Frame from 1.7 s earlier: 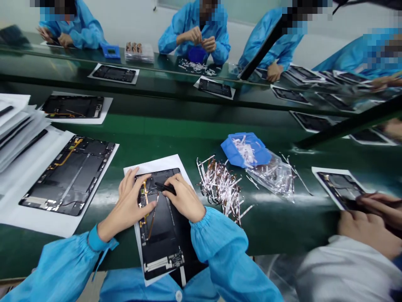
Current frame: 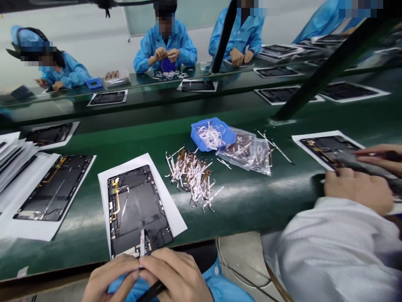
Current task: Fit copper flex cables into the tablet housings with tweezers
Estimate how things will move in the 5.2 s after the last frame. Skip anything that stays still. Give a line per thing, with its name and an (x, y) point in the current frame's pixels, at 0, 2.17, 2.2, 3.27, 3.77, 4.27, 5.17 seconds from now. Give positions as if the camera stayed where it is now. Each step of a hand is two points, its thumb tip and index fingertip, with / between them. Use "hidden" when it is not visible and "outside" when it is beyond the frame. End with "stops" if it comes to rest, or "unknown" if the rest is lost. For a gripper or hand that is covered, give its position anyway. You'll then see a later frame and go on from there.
black tweezers: (151, 293) (170, 198) (164, 207) (154, 218) (154, 219) (150, 207) (145, 191)
left hand: (140, 271)/(147, 267) (121, 204)/(123, 205) (121, 204)/(123, 205) (139, 185)/(138, 187) (139, 185)/(137, 184) (140, 186)/(136, 183) (140, 249)/(146, 223)
right hand: (147, 272)/(141, 265) (167, 185)/(161, 182) (161, 196)/(154, 192) (156, 207)/(150, 202) (157, 206)/(150, 202) (138, 234)/(133, 221) (147, 191)/(135, 187)

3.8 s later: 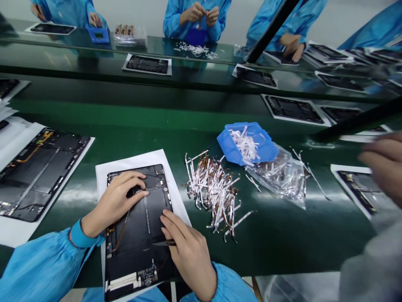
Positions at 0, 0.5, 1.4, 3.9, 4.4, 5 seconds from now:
black tweezers: (165, 243) (160, 225) (153, 198) (205, 202) (191, 200) (108, 218)
black tablet housing on white sheet: (141, 229) (141, 229) (141, 229) hidden (113, 110) (113, 110)
black tablet housing on white sheet: (41, 172) (41, 172) (41, 172) (41, 172) (28, 177) (44, 178)
thin copper flex cable: (122, 230) (122, 230) (122, 230) hidden (107, 114) (107, 114)
left hand: (147, 190)/(144, 188) (147, 191)/(142, 186) (144, 284)/(153, 247) unknown
right hand: (169, 226)/(159, 216) (143, 263)/(136, 242) (156, 199)/(141, 190) (211, 186)/(197, 178) (189, 187)/(180, 183) (109, 215)/(98, 219)

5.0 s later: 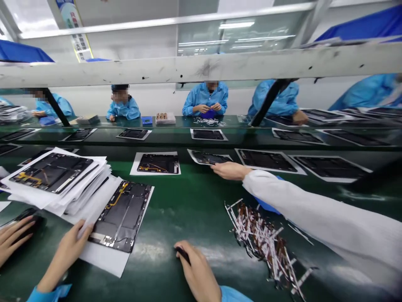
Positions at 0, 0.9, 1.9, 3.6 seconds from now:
black tweezers: (183, 253) (221, 245) (218, 264) (211, 259)
black tablet housing on white sheet: (122, 215) (180, 232) (181, 244) (182, 231)
black tablet housing on white sheet: (210, 158) (210, 158) (210, 158) (181, 157)
left hand: (93, 222)/(90, 224) (145, 249)/(145, 233) (156, 237)/(151, 235) (164, 155)/(162, 156)
right hand: (183, 250)/(174, 254) (206, 238)/(202, 236) (218, 257)/(209, 255) (217, 258)/(208, 254)

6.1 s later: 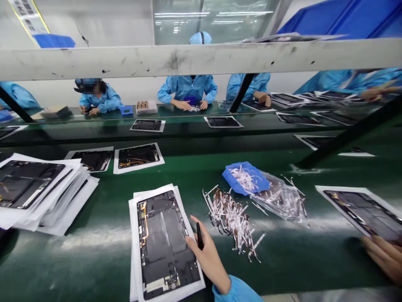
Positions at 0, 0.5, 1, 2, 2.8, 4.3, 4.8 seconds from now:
black tweezers: (200, 236) (218, 224) (230, 222) (191, 277) (189, 270) (169, 242) (169, 242)
black tablet housing on white sheet: (166, 242) (165, 239) (164, 235) (168, 229) stops
thin copper flex cable: hidden hidden hidden (161, 262) (165, 250) (160, 227) (160, 227)
right hand: (188, 235)/(191, 216) (213, 222)/(212, 219) (224, 220)/(223, 226) (174, 282)/(178, 283) (173, 271)/(178, 274) (152, 239)/(158, 244) (154, 238)/(157, 242)

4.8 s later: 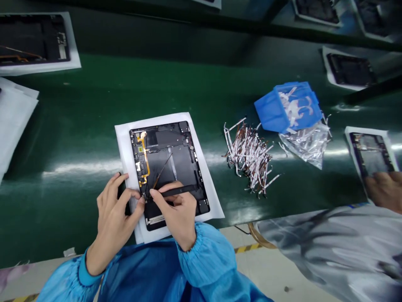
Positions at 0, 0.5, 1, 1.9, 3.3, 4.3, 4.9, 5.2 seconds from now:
black tweezers: (176, 191) (176, 191) (175, 192) (175, 194) (175, 195) (142, 200) (169, 217) (165, 225)
thin copper flex cable: (161, 174) (157, 175) (157, 175) (158, 175) (160, 171) (135, 215) (147, 221) (147, 223)
left hand: (138, 196)/(138, 199) (139, 197)/(138, 198) (140, 196)/(138, 198) (135, 196)/(136, 198) (139, 198)/(139, 200) (128, 230)/(135, 219) (143, 216)/(149, 208) (137, 218)/(145, 205)
right hand: (152, 189)/(157, 192) (151, 189)/(156, 192) (151, 190)/(155, 192) (154, 192)/(157, 195) (153, 191)/(156, 195) (143, 201)/(141, 201) (149, 212)/(146, 216) (156, 214)/(147, 222)

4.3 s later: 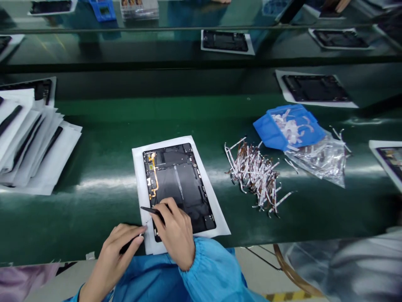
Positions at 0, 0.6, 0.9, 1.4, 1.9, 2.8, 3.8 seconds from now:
black tweezers: (153, 211) (175, 226) (171, 232) (386, 113) (342, 109) (173, 185) (176, 175)
thin copper flex cable: (146, 225) (157, 229) (157, 230) (151, 221) (145, 212) (162, 195) (163, 194)
left hand: (140, 239)/(147, 230) (153, 224)/(159, 219) (149, 226)/(155, 215) unknown
right hand: (154, 212)/(152, 212) (158, 221)/(156, 223) (164, 222)/(156, 228) (354, 106)/(333, 115) (309, 117)/(299, 122) (159, 187)/(159, 186) (165, 175)/(165, 175)

